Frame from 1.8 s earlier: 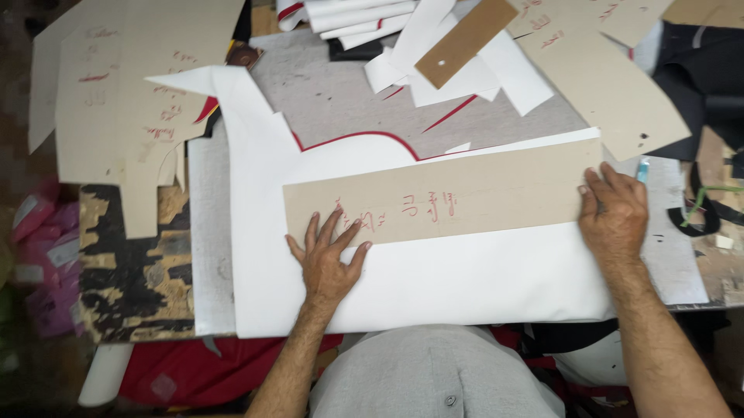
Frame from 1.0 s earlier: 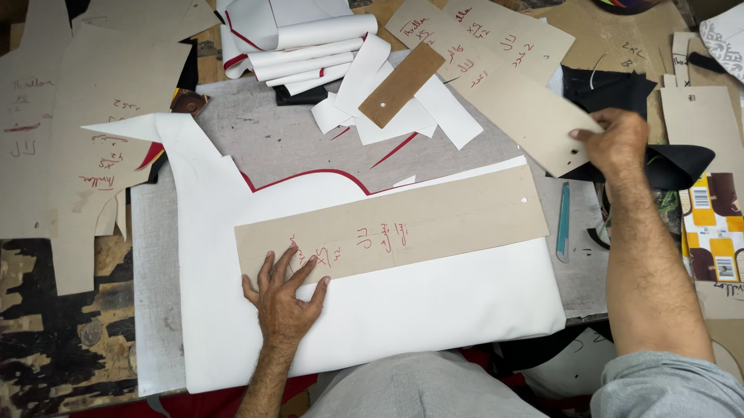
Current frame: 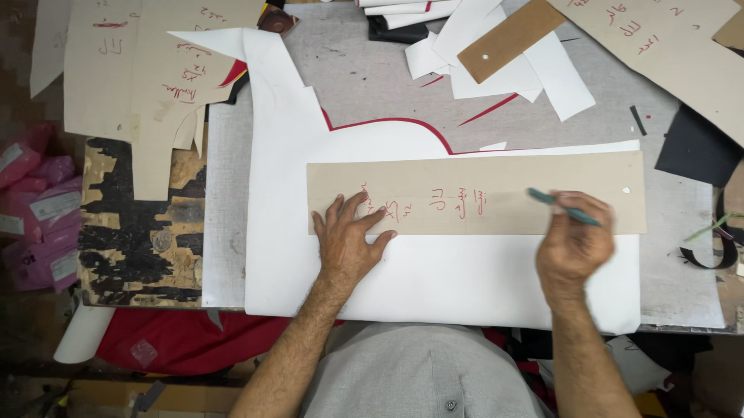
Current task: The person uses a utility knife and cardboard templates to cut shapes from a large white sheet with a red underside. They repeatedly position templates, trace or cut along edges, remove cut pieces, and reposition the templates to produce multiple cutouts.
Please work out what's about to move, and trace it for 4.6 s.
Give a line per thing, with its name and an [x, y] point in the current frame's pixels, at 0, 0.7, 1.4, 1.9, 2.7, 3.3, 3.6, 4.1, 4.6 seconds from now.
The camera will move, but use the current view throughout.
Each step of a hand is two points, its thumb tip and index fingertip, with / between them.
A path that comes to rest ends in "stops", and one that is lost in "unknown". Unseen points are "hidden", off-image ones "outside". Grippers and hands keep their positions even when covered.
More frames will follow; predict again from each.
long rectangular cardboard template: [477, 196] [477, 196] [477, 196] [477, 196] [477, 196] [461, 199] [467, 197] [472, 203] [472, 203]
teal utility knife: [564, 207] [295, 160] [386, 143] [597, 115] outside outside outside outside outside
left hand: [393, 238]/[384, 217] [373, 228]/[310, 180] [382, 223]/[317, 176] [399, 224]/[335, 178] [405, 234]/[341, 187] [398, 237]/[337, 191] [412, 237]/[365, 187] [652, 235]/[658, 177] [664, 234]/[665, 166]
right hand: [565, 201]/[568, 198] [309, 164]/[302, 157] [375, 158]/[366, 151] [532, 149]/[525, 143] [695, 156]/[696, 142] [640, 207]/[648, 196] [641, 218]/[651, 208] [655, 226]/[665, 212] [727, 228]/[727, 213]

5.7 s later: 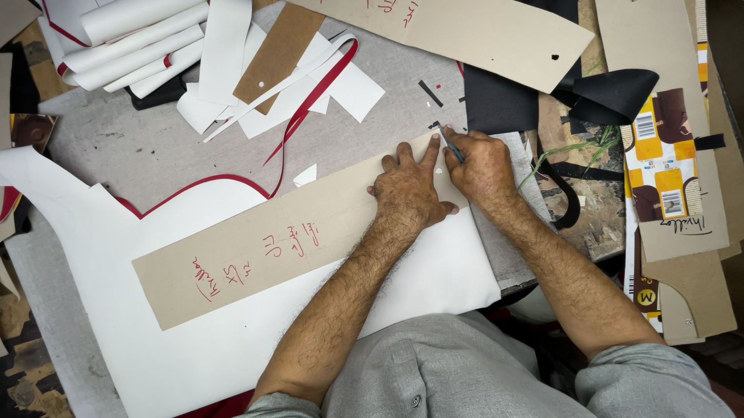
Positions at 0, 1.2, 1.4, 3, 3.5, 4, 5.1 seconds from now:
long rectangular cardboard template: [302, 235] [302, 235] [302, 235] [295, 228] [269, 244] [288, 232] [288, 232]
teal utility knife: [456, 150] [489, 205] [467, 220] [408, 223] hidden hidden [144, 345]
left hand: [457, 218]/[434, 141] [453, 231]/[426, 151] [441, 232]/[418, 156] [154, 336]/[114, 304] [150, 334]/[111, 304] [106, 329]/[118, 284] [136, 310]/[156, 278]
right hand: [448, 150]/[448, 129] [490, 223]/[490, 203] [454, 219]/[464, 199] [396, 227]/[399, 216] unknown

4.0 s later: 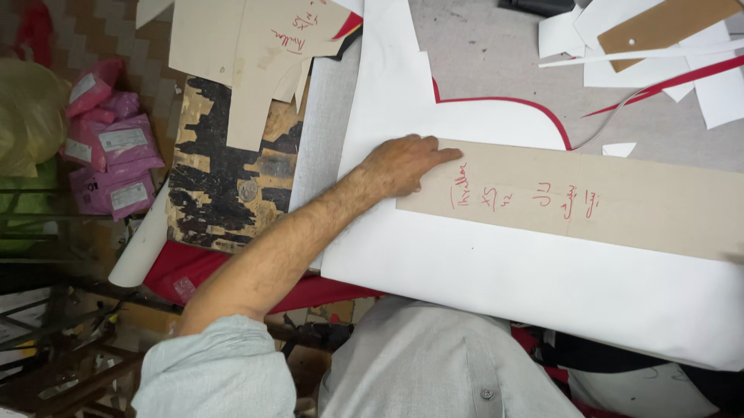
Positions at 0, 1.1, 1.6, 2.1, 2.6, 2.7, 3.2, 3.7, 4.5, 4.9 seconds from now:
teal utility knife: hidden [441, 220] [617, 252] outside outside outside [525, 168] [408, 132] [405, 122] [424, 54]
left hand: [413, 187]/[455, 156] [438, 186]/[472, 169] [469, 183]/[512, 169] [591, 213]/[673, 206] [583, 224]/[614, 219] [546, 231]/[560, 215] [488, 219]/[485, 207] [466, 208]/[465, 196] [463, 196]/[461, 186] [459, 194]/[458, 184]
right hand: [713, 263]/[711, 244] [422, 224]/[410, 211] [582, 244]/[572, 233] [732, 269]/[714, 256] outside outside [507, 178]/[499, 171] [405, 170]/[395, 183] [399, 176]/[390, 173] [417, 100]/[398, 105]

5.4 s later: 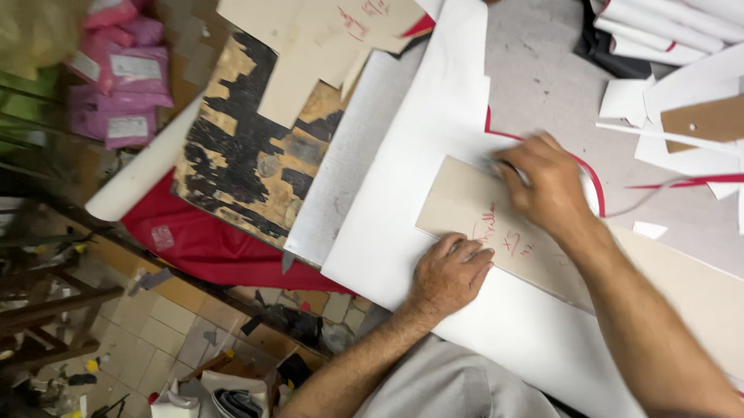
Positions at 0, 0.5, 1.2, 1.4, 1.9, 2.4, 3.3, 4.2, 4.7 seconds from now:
long rectangular cardboard template: [622, 267] [612, 279] outside outside outside stops
teal utility knife: [517, 174] [703, 369] [710, 365] [709, 361] outside outside outside outside outside
white strip with red underside: hidden hidden [602, 272] [602, 272] [581, 265] [580, 266] [585, 268] [582, 268] [558, 270]
left hand: [488, 268]/[487, 255] [479, 259]/[449, 217] [305, 92]/[293, 65] [271, 87]/[238, 63] [461, 228]/[476, 175] [477, 240]/[501, 189] [441, 250]/[440, 236] [465, 219]/[462, 219] [413, 204]/[405, 210]
right hand: [500, 171]/[498, 159] [691, 352]/[720, 353] [691, 346]/[725, 354] [690, 347]/[726, 357] [742, 348]/outside outside outside outside outside

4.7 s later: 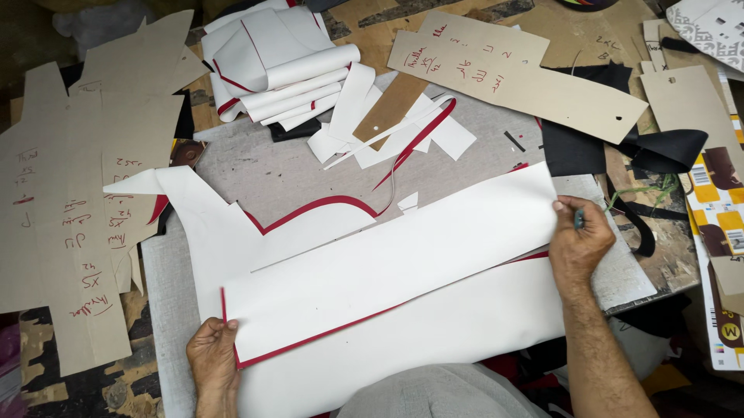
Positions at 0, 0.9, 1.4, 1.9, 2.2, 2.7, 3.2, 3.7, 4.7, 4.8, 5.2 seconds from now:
teal utility knife: [579, 218] [514, 248] [445, 293] [416, 273] [419, 331] [493, 384] [486, 301] [480, 233] [503, 228] [503, 229] [507, 237]
white strip with red underside: [393, 265] [373, 248] [358, 296] [365, 291] [346, 301] [319, 338] [82, 308] [164, 286] [213, 300] stops
white strip with red underside: hidden [363, 313] [398, 276] [402, 309] [397, 282] [409, 309] [501, 220] [439, 233] [430, 247] [430, 247] [422, 252]
left hand: [236, 319]/[233, 328] [290, 306]/[253, 259] [379, 298]/[379, 289] [380, 305]/[376, 283] [384, 361]/[383, 361] [258, 416]/[289, 401] [33, 267]/[22, 263] [275, 259]/[252, 216] [373, 283]/[352, 271] [373, 282]/[352, 270] [375, 280]/[337, 240]
right hand: [555, 202]/[558, 203] [497, 213]/[491, 217] [437, 310]/[411, 288] [403, 295]/[399, 287] [415, 353]/[406, 348] [457, 406]/[477, 402] [618, 165]/[610, 178] [461, 221]/[457, 215] [472, 239]/[497, 216] [472, 240]/[498, 217] [477, 242]/[483, 238]

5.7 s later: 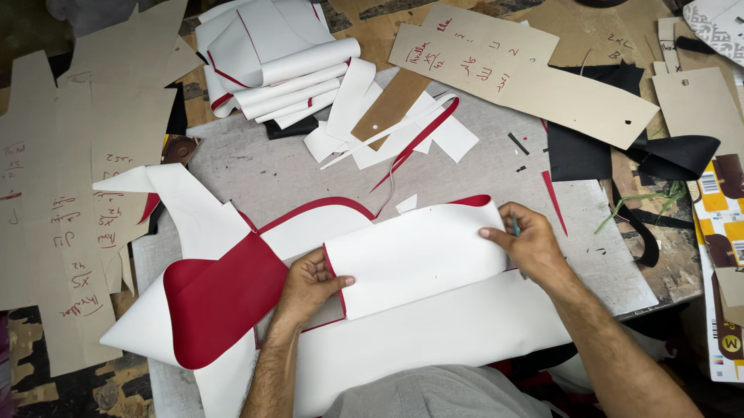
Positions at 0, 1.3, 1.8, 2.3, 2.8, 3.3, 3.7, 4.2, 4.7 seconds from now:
teal utility knife: [516, 232] [497, 205] [564, 26] [526, 120] [488, 213] [477, 224] [489, 273] [492, 271] [510, 262]
short rectangular cardboard template: [493, 35] [493, 35] [498, 24] [455, 132] [408, 253] [405, 250] [411, 251] [421, 254] [418, 254]
white strip with red underside: [416, 255] [412, 244] [415, 233] [413, 243] [414, 254] [404, 251] [409, 252] stops
left hand: [352, 278]/[347, 261] [351, 272]/[332, 248] [373, 277]/[364, 257] [372, 287]/[351, 261] [354, 295]/[319, 247] [361, 311]/[344, 274] [362, 312]/[348, 273] [368, 315]/[355, 276] [474, 272]/[474, 225]
right hand: [482, 233]/[493, 236] [477, 216]/[487, 209] [529, 40]/[554, 39] [602, 58]/[604, 54] [469, 216]/[473, 211] [463, 222]/[472, 215] [472, 274]/[480, 251] [472, 278]/[483, 256] [494, 270]/[494, 254]

